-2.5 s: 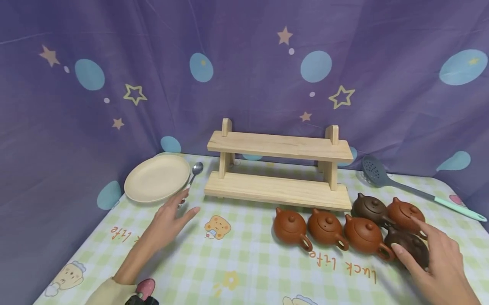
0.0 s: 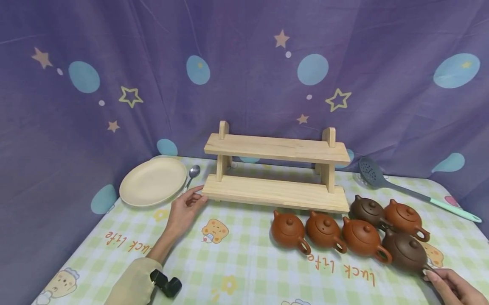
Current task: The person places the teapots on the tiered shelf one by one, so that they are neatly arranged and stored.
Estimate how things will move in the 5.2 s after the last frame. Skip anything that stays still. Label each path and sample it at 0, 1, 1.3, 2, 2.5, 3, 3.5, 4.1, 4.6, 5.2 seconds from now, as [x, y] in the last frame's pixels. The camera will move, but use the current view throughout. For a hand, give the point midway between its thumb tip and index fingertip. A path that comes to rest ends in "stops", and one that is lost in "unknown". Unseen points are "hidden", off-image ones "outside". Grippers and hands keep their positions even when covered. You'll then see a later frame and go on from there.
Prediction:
dark brown clay teapot: [406, 252] [409, 250] [410, 246] [404, 236] [392, 221] [373, 211] [355, 201] [336, 189] [325, 180] [313, 174]
right hand: [424, 272] [436, 269] [436, 266] [425, 252] [413, 241] [393, 230] [373, 217] [351, 204] [340, 196] [326, 187]

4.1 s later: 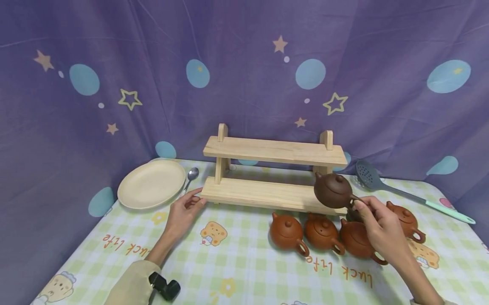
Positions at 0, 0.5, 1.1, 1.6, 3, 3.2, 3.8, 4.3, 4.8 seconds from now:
dark brown clay teapot: [334, 191] [323, 182] [311, 176] [302, 169] [276, 155] [272, 154] [263, 150] [257, 146] [253, 144]
right hand: [349, 206] [338, 197] [324, 189] [314, 182] [286, 166] [282, 163] [272, 159] [265, 156] [259, 152]

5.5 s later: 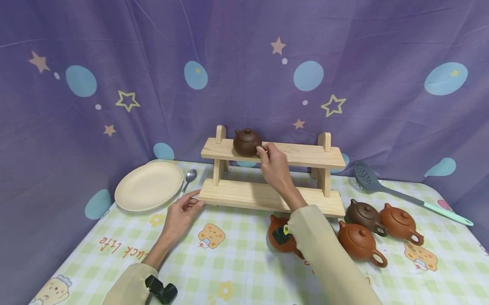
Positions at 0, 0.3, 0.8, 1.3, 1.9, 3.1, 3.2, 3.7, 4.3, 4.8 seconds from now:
right hand: [252, 150] [253, 149] [258, 151] [274, 158] [299, 172] [349, 209] [353, 212] [367, 224] [379, 239] [380, 249]

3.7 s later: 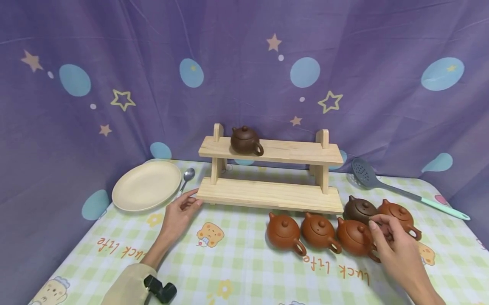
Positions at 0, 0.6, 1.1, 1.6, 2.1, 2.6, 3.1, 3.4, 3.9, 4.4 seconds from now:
right hand: [366, 220] [378, 235] [379, 245] [375, 250] [372, 251] [370, 254] [371, 254] [372, 255] [374, 255] [377, 253]

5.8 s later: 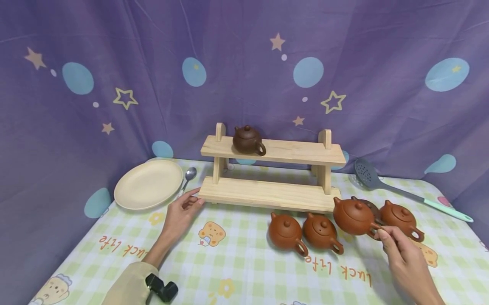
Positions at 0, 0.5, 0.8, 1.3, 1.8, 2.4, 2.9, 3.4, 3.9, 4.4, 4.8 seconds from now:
red-brown clay teapot: [354, 216] [347, 208] [342, 203] [334, 195] [327, 188] [319, 180] [314, 173] [309, 168] [304, 162] [297, 155] [293, 151]
right hand: [372, 233] [365, 223] [360, 218] [351, 210] [343, 203] [335, 194] [328, 187] [323, 180] [318, 173] [309, 166] [304, 161]

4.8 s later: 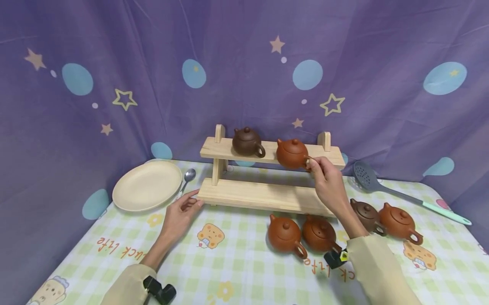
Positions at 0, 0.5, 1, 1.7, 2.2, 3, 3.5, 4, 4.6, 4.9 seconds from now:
red-brown clay teapot: [293, 153] [289, 150] [286, 148] [282, 145] stops
right hand: [304, 163] [299, 159] [296, 157] [291, 153] [290, 152] [300, 157] [308, 171] [318, 189] [329, 206] [334, 214]

